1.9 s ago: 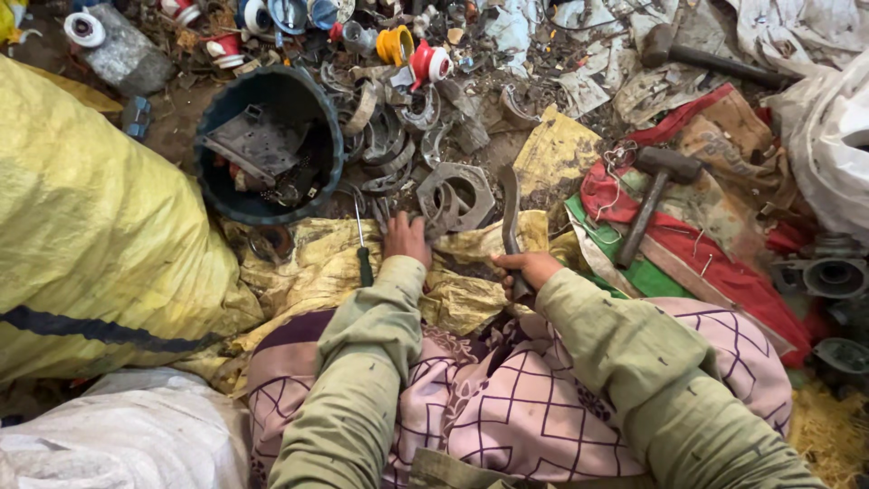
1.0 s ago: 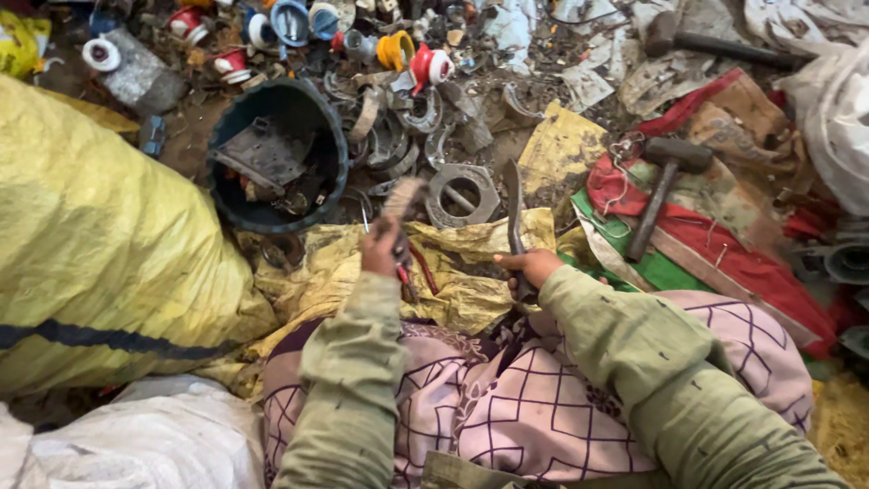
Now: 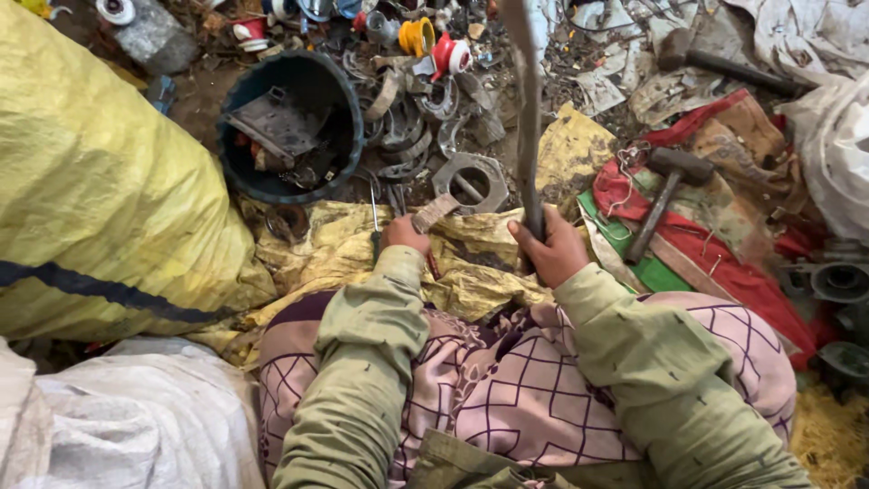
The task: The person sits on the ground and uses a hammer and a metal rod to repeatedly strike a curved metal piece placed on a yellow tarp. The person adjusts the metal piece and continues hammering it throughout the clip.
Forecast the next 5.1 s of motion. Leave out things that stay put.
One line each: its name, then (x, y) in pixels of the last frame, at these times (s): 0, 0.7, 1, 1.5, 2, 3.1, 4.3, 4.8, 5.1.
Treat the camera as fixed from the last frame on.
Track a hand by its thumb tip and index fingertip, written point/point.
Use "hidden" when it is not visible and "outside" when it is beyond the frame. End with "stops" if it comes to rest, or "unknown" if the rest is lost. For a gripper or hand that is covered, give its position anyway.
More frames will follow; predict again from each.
curved metal brake shoe: (433, 213) (446, 211) (458, 214) (454, 216) (457, 217) (447, 209) (452, 220) (452, 219) (452, 212)
long curved metal rod: (528, 115) (488, 201) (482, 163) (489, 129) (488, 128) (475, 198) (465, 191) (459, 193) (474, 188)
left hand: (417, 222)/(414, 210) (437, 233)/(433, 225) (443, 242)/(437, 229) (444, 243)/(437, 232) (447, 241)/(441, 231) (445, 238)/(436, 228) (447, 243)/(440, 238) stops
right hand: (509, 221)/(523, 227) (509, 257)/(532, 259) (530, 251)/(549, 257) (534, 246)/(552, 258) (539, 253)/(544, 257) (515, 254)/(541, 270) (521, 253)/(550, 269) (516, 252)/(546, 265) (518, 251)/(541, 263)

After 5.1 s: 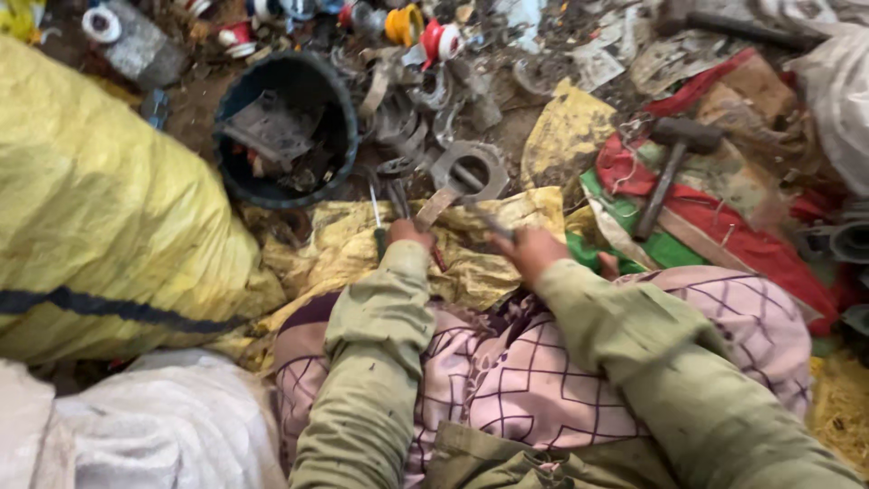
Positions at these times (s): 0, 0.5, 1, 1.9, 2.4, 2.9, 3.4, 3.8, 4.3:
long curved metal rod: (448, 183) (445, 216) (447, 189) (460, 185) (446, 193) (441, 207) (460, 172) (467, 191) (550, 185)
left hand: (435, 237)/(421, 233) (429, 237)/(418, 233) (429, 234)/(416, 233) (425, 234)/(417, 235) (426, 233)/(417, 237) (436, 251)/(421, 247) (430, 240)/(416, 239) (434, 239)/(419, 238) (441, 230)/(433, 206)
right hand: (491, 239)/(516, 249) (483, 248)/(512, 250) (489, 240)/(517, 249) (490, 234)/(514, 247) (488, 240)/(512, 249) (484, 243)/(521, 258) (493, 225)/(522, 244) (491, 242)/(522, 255) (523, 212)/(535, 231)

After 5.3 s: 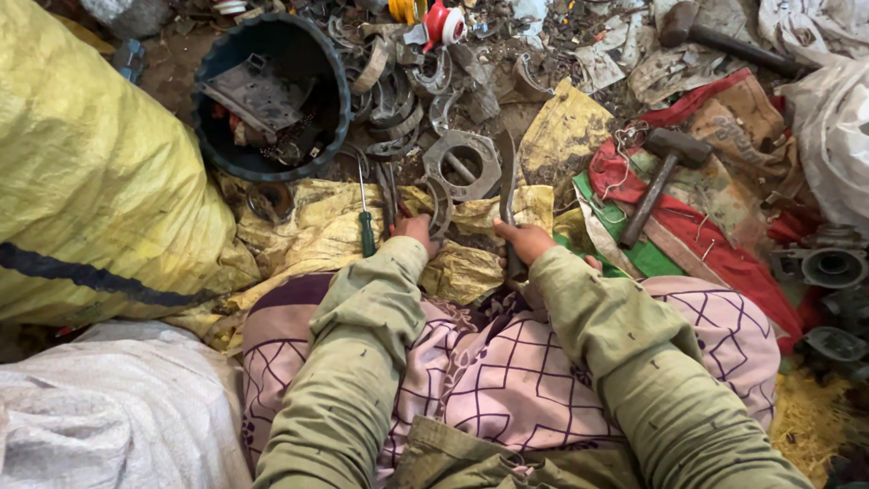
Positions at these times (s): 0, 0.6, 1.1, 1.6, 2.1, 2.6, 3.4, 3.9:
long curved metal rod: (508, 193) (464, 138) (434, 143) (424, 127) (449, 112) (446, 128) stops
left hand: (443, 242)/(429, 225) (448, 237)/(429, 227) (447, 237)/(428, 227) (431, 226)/(429, 222) (431, 228)/(428, 225) (443, 241)/(429, 230) (444, 240)/(425, 224) (428, 239)/(423, 227)
right hand: (495, 222)/(497, 238) (483, 221)/(501, 226) (469, 229)/(489, 232) (469, 220)/(483, 226) (471, 210)/(488, 220) (471, 214)/(488, 228) (469, 215)/(480, 236) (469, 212)/(482, 220)

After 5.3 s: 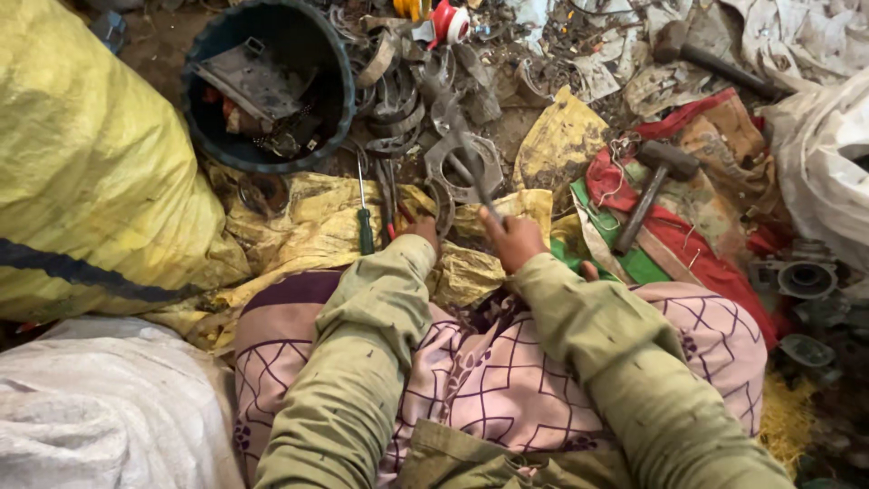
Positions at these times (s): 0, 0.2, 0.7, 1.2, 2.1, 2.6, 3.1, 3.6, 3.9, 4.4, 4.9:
long curved metal rod: (462, 147) (494, 117) (483, 122) (473, 133) (487, 120) (489, 121) (487, 124) (449, 153) (466, 123) (464, 114) (477, 114)
left hand: (438, 221)/(433, 222) (464, 237)/(437, 216) (454, 247)/(442, 225) (458, 239)/(439, 219) (463, 241)/(440, 221) (467, 231)/(442, 222) (463, 238)/(442, 217) (454, 236)/(436, 213) (447, 237)/(432, 216) stops
right hand: (483, 215)/(497, 240) (494, 212)/(500, 230) (493, 216)/(501, 235) (484, 217)/(489, 240) (491, 213)/(500, 225) (494, 212)/(502, 218) (494, 218)/(503, 221) (472, 228)/(489, 238) (482, 212)/(489, 228) stops

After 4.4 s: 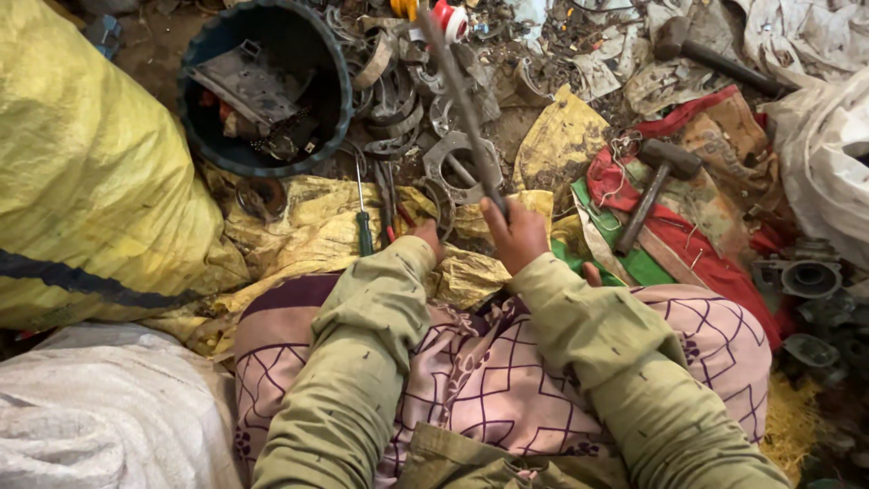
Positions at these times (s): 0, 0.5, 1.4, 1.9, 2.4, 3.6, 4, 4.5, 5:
curved metal brake shoe: (443, 205) (445, 207) (446, 208) (448, 208) (447, 206) (440, 190) (433, 192) (445, 201) (450, 186)
long curved metal rod: (466, 114) (479, 114) (455, 136) (459, 123) (485, 98) (488, 166) (489, 169) (502, 173) (522, 115)
left hand: (449, 245)/(433, 228) (449, 246)/(435, 228) (435, 246)/(430, 232) (432, 242)/(429, 233) (434, 239)/(431, 228) (440, 208)/(427, 195) (425, 211)/(400, 207) (418, 199)/(412, 196) (420, 191)/(410, 184)
right hand: (485, 212)/(496, 224) (490, 209)/(497, 231) (487, 214)/(497, 227) (492, 211)/(503, 227) (506, 198)/(503, 224) (485, 218)/(505, 245) (490, 225)/(515, 237) (502, 241)/(524, 243) (544, 179)/(553, 207)

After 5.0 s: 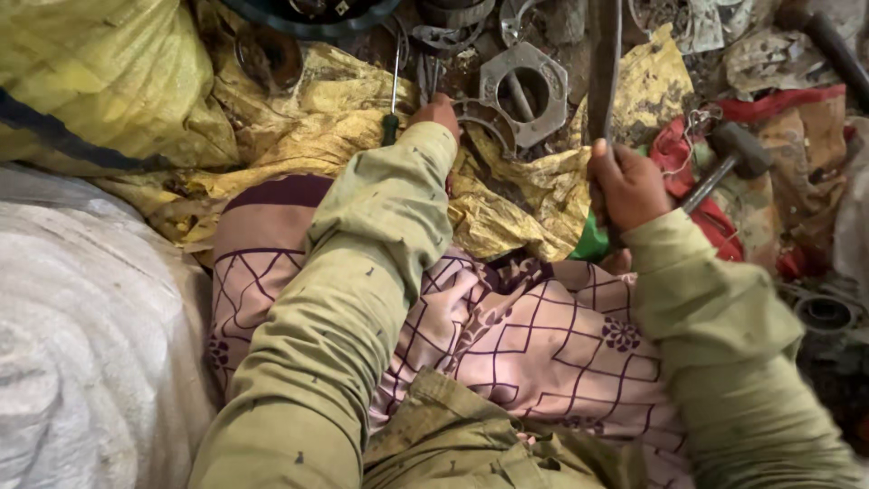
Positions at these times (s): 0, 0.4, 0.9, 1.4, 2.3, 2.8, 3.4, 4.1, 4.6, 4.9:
long curved metal rod: (603, 61) (515, 69) (546, 66) (556, 52) (506, 78) (510, 56) (629, 18) (501, 99) (497, 88) (604, 9)
left hand: (449, 112)/(439, 100) (442, 105)/(437, 100) (443, 113)/(435, 106) (435, 109)/(428, 97) (434, 94)/(432, 93) (438, 108)/(435, 107) (435, 97)/(434, 95) stops
right hand: (599, 144)/(593, 177) (547, 152)/(562, 173) (557, 146)/(560, 166) (565, 136)/(574, 164) (536, 153)/(545, 183) (542, 145)/(557, 177) (602, 126)/(593, 153) (534, 146)/(546, 173) (525, 150)/(541, 180) (584, 133)/(573, 156)

